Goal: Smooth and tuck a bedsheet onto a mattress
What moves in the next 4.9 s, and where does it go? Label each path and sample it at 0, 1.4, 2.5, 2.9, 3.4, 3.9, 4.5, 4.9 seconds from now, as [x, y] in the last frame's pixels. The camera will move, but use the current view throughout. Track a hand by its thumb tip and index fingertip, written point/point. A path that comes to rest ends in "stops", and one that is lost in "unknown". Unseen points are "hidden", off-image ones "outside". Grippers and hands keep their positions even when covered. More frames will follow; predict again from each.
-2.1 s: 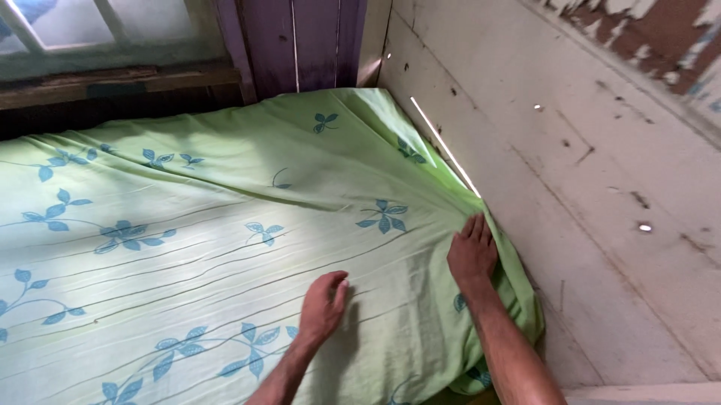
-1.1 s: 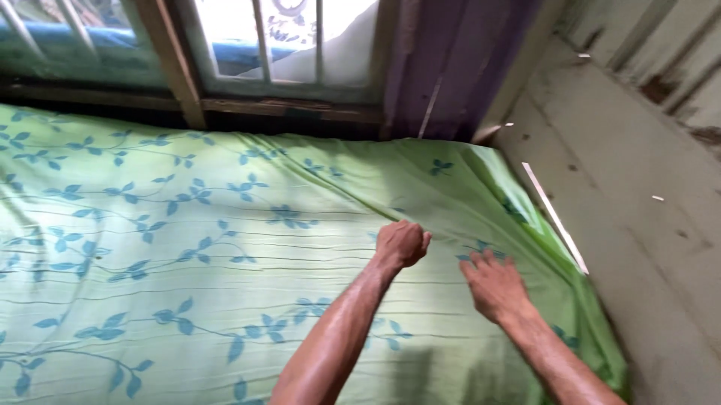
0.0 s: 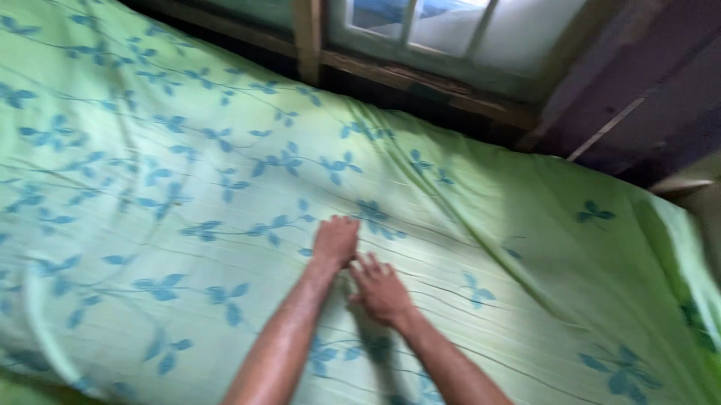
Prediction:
green leaf-patterned bedsheet: [315, 247] [480, 240] [507, 277] [516, 301] [551, 323] [582, 359] [557, 363] [557, 363]
left hand: [356, 240]/[353, 228] [486, 258]/[486, 242] [522, 311]/[525, 299] [544, 334]/[543, 324] [562, 364]/[562, 353] [588, 392]/[586, 381] [607, 399]/[594, 394] [657, 404]/[639, 398]
right hand: [348, 300]/[350, 265] [554, 252]/[547, 237] [691, 338]/[698, 316] [588, 347]/[579, 319] outside outside/[595, 392] outside outside

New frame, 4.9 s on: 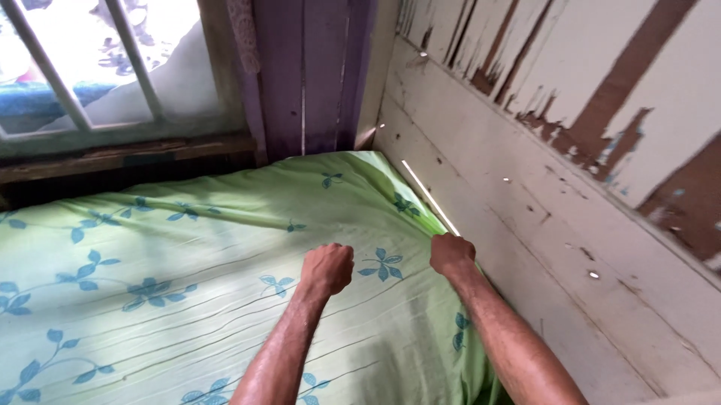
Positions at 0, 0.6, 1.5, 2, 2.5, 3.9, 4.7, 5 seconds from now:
green leaf-patterned bedsheet: [248, 290] [248, 290] [338, 291] [342, 289] [343, 281] [312, 287] [291, 288] [256, 289]
left hand: [350, 264]/[343, 268] [454, 300]/[454, 301] [459, 329]/[462, 328] [480, 313]/[472, 306] [491, 346]/[500, 312] [467, 374]/[502, 330] [457, 333]/[468, 318] [420, 291]/[419, 284]
right hand: [441, 257]/[441, 252] [515, 337]/[535, 335] [530, 347]/[533, 349] [546, 375]/[548, 382] [545, 391]/[547, 402] [479, 358]/[485, 362] [504, 372]/[513, 373] [474, 319]/[482, 327]

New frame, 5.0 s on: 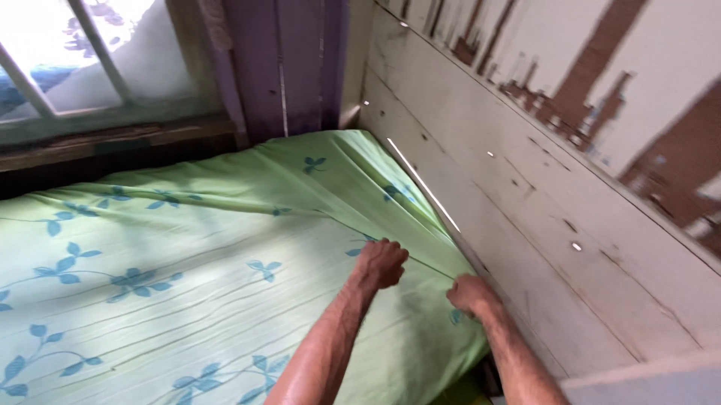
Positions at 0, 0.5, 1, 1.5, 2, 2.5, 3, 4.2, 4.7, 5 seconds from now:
green leaf-patterned bedsheet: [237, 281] [237, 281] [237, 281] [237, 281] [289, 174] [286, 168] [295, 161] [279, 173] [290, 178] [294, 187]
left hand: [398, 270]/[398, 264] [302, 202]/[296, 203] [318, 192]/[316, 190] [335, 157]/[334, 145] [347, 134]/[346, 133] [351, 126]/[348, 128] [351, 121]/[352, 122] [347, 143]/[345, 136] [377, 177]/[382, 170] [383, 178]/[382, 178]
right hand: [450, 295]/[458, 302] [377, 219]/[377, 212] [372, 206]/[372, 199] [347, 159]/[360, 150] [360, 140]/[362, 137] [351, 138]/[359, 131] [350, 144]/[351, 135] [347, 148]/[354, 136] [371, 179]/[382, 165] [371, 183]/[383, 176]

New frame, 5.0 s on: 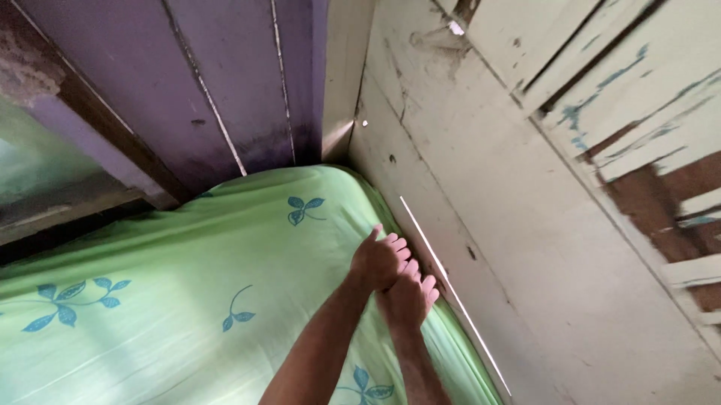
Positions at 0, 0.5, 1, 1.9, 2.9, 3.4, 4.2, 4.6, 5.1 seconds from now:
left hand: [402, 267]/[400, 263] [408, 278]/[403, 267] [402, 280]/[403, 269] [191, 386]/[196, 357] unknown
right hand: [384, 283]/[403, 271] [394, 295]/[415, 279] [392, 285]/[410, 279] [356, 321]/[361, 260] outside outside outside unknown

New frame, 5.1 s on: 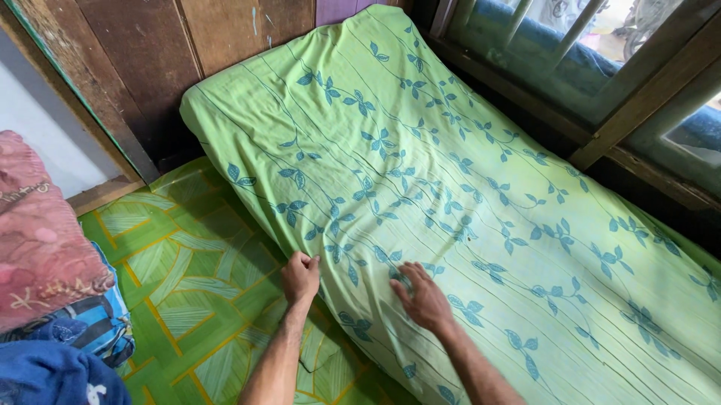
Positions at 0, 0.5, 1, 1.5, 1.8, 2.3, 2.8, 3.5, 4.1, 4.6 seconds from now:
green leaf-patterned bedsheet: [445, 225] [453, 225] [477, 217] [477, 213] [473, 204] [448, 182] [429, 189] [410, 171] [379, 162] [379, 162]
left hand: [317, 255]/[310, 263] [306, 259]/[300, 267] [344, 283]/[339, 248] [289, 278]/[289, 272] [307, 271]/[311, 262] [336, 224]/[315, 225] [302, 216]/[300, 225] [282, 258]/[276, 259] [245, 280]/[244, 283] [248, 295]/[241, 294]
right hand: [392, 282]/[399, 268] [417, 283]/[427, 262] [474, 248]/[492, 237] [288, 315]/[277, 308] [385, 241]/[392, 218] [403, 235]/[413, 219] [390, 231]/[402, 215] [326, 222]/[341, 195] [348, 240]/[358, 212] [295, 291]/[284, 287]

